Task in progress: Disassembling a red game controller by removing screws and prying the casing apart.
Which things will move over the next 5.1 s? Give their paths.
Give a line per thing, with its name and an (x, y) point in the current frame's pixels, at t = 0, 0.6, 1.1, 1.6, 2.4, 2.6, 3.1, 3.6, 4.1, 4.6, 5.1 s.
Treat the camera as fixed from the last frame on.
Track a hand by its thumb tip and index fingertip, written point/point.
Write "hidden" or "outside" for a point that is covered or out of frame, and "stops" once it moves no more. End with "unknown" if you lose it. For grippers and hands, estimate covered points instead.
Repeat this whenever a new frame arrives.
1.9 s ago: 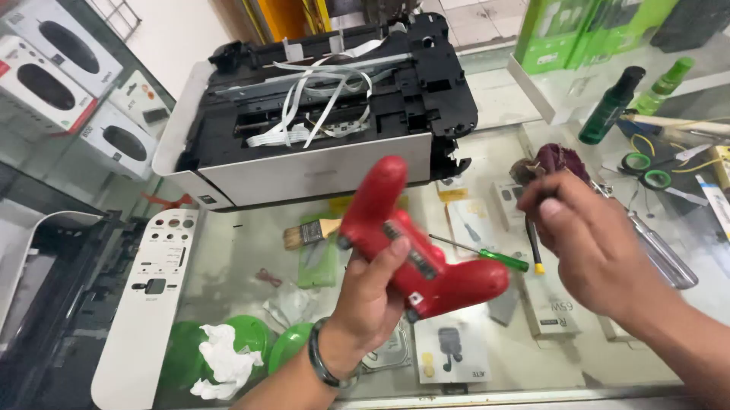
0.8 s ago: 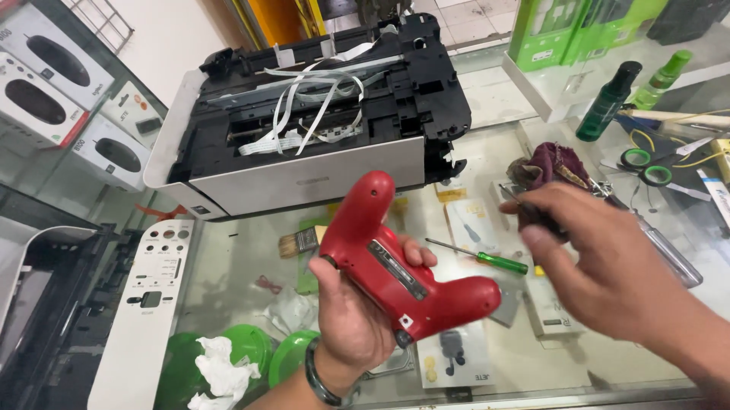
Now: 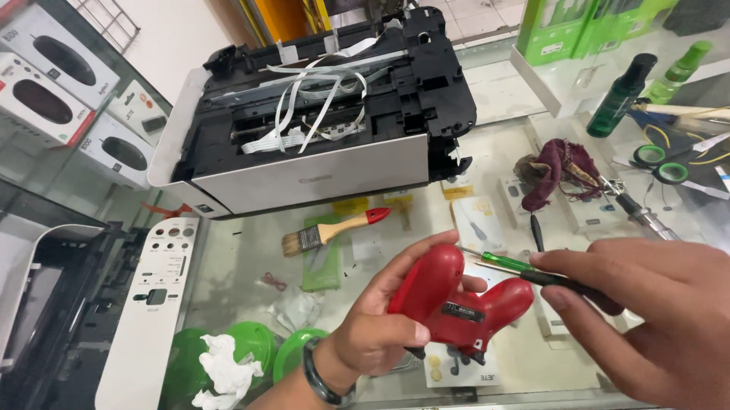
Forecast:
black precision screwdriver: (550, 281) (525, 306) (533, 314) (533, 320) (538, 327) (539, 329) (544, 334) (541, 333) (545, 329) (550, 327) (550, 325)
left hand: (426, 336)/(448, 239) (420, 288)/(460, 256) (439, 305)/(468, 260) (445, 311)/(467, 262) (456, 319)/(466, 271) stops
right hand: (549, 294)/(535, 260) (533, 314)/(534, 294) (546, 321)/(566, 315) (554, 322)/(579, 341) (533, 326)/(581, 347) (533, 326)/(576, 334) (553, 363)/(576, 289) (576, 324)/(564, 323) (549, 320)/(563, 285) (579, 323)/(594, 350) (574, 310)/(599, 352)

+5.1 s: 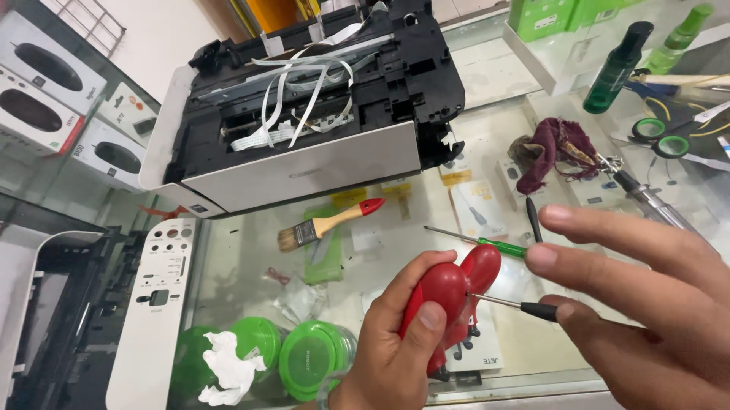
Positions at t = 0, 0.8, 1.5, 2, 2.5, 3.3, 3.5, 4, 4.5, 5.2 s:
black precision screwdriver: (532, 309) (534, 303) (529, 302) (518, 291) (468, 274) hidden hidden hidden hidden (563, 296)
tiny black screw: hidden hidden hidden (459, 279) hidden hidden hidden (481, 300) (489, 298) (500, 294)
left hand: (436, 305)/(452, 258) (437, 305)/(453, 261) (436, 304)/(452, 259) (428, 289)/(444, 248) (420, 283)/(440, 239) (442, 312)/(449, 253) (445, 318)/(452, 257) (450, 326)/(457, 261) (451, 329)/(457, 263) (404, 280)/(428, 241)
right hand: (554, 293)/(580, 335) (512, 340)/(550, 285) (515, 375)/(542, 274) (518, 315)/(542, 311) (553, 286)/(477, 259) (487, 306)/(472, 282) (484, 304)/(478, 292) (477, 311)/(493, 300) (491, 305)/(499, 306) (504, 294)/(512, 297)

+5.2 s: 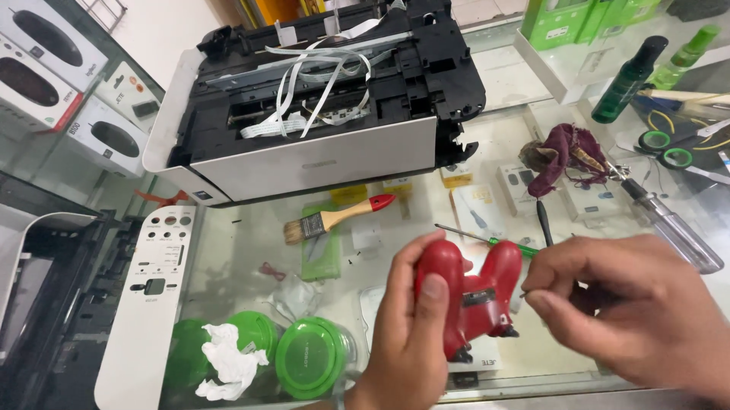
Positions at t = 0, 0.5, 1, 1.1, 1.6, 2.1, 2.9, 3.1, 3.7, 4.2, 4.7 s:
red game controller: (470, 296) (495, 313) (501, 321) (501, 321) (501, 321) (487, 308) (494, 334) (496, 333) (486, 307) (466, 301) (469, 306)
black precision screwdriver: (587, 298) (546, 245) (530, 270) (531, 270) (542, 257) (552, 244) (515, 280) (519, 275) (533, 256) (523, 271) (527, 276)
tiny black screw: (524, 295) hidden hidden hidden (349, 255) (354, 254) (363, 253) stops
left hand: (431, 277)/(448, 241) (422, 261)/(443, 242) (487, 285)/(486, 279) (480, 281)/(475, 281) (338, 249)/(344, 255) (347, 216)/(352, 220) (464, 306)/(461, 259) (476, 294)/(475, 280) (475, 283)/(468, 243) (470, 282)/(470, 244) (471, 280)/(475, 236)
right hand: (528, 295)/(534, 298) (494, 250)/(496, 266) (483, 279)/(495, 296) (484, 282)/(490, 300) (546, 264)/(554, 250) (521, 261)/(531, 256) (489, 295)/(497, 293) (491, 296)/(501, 293) (548, 264)/(525, 253) (541, 289)/(520, 263) (544, 291)/(523, 269)

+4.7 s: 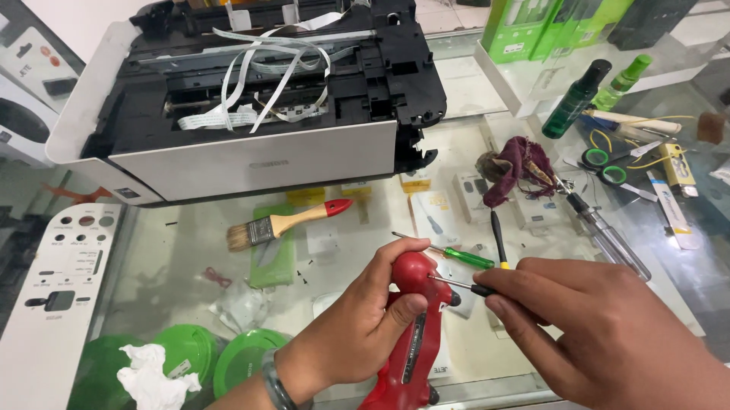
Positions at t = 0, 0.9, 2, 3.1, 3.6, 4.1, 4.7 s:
red game controller: (416, 333) (421, 338) (427, 342) (433, 351) (436, 353) (439, 355) (433, 349)
black precision screwdriver: (477, 289) (483, 305) (492, 314) (485, 320) (470, 306) (462, 308) (452, 298)
left hand: (422, 294)/(427, 246) (432, 315)/(431, 282) (432, 317)/(435, 298) (439, 329)/(435, 306) (436, 317)/(431, 306) (436, 319)/(431, 305) (433, 314)/(427, 302)
right hand: (493, 305)/(473, 283) (497, 317)/(531, 330) (515, 322)/(519, 325) (498, 329)/(548, 349) (522, 301)/(522, 324) (482, 317)/(528, 329) (465, 309)/(496, 311)

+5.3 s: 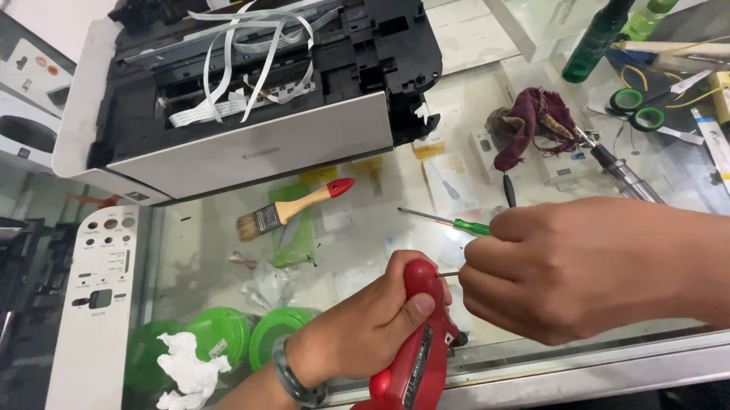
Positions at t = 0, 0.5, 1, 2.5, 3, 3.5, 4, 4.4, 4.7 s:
red game controller: (419, 342) (415, 346) (385, 342) (405, 331) (416, 314) (411, 311) (423, 322) stops
black precision screwdriver: (451, 274) (444, 278) (503, 230) (483, 306) (489, 313) (482, 317) (493, 323) stops
left hand: (430, 293)/(433, 284) (423, 297)/(430, 281) (432, 322)/(422, 284) (449, 306)/(442, 290) (443, 311)/(433, 293) (437, 298)/(416, 291) (457, 323)/(442, 316) stops
right hand: (462, 294)/(523, 293) (457, 309)/(513, 300) (535, 236)/(497, 218) (493, 317)/(485, 292) (502, 320)/(517, 311) (494, 320)/(529, 342) (505, 331)/(517, 321) (505, 326)/(514, 319) (504, 323)/(510, 316)

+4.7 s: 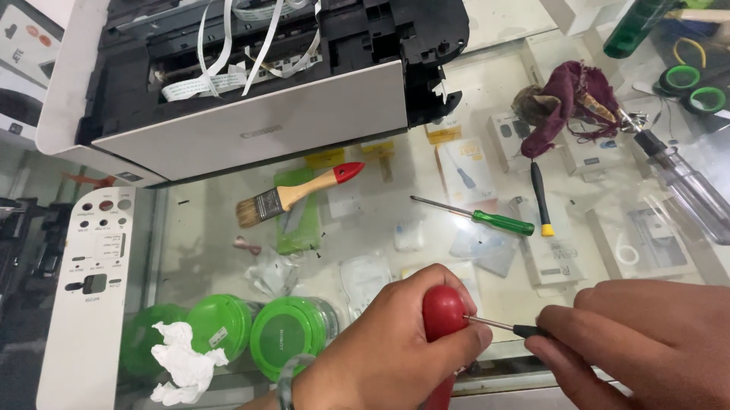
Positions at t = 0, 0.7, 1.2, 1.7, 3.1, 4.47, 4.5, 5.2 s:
red game controller: (441, 328) (440, 334) (422, 355) (422, 350) (390, 323) (493, 288) (493, 288) (487, 341)
black precision screwdriver: (521, 330) (511, 326) (479, 305) (465, 302) (542, 211) (519, 302) (519, 302) hidden
left hand: (487, 330)/(464, 321) (480, 325)/(448, 329) (462, 309)/(442, 315) (461, 312)/(445, 312) (373, 249)/(384, 225) (488, 363)/(443, 202) (489, 364)/(442, 202) (335, 240)/(368, 183)
right hand: (537, 336)/(544, 328) (525, 333)/(598, 355) (488, 328)/(541, 336) (512, 307)/(526, 330) (503, 227)/(502, 192) (467, 325)/(480, 294) (467, 326)/(487, 307) (481, 328)/(476, 251)

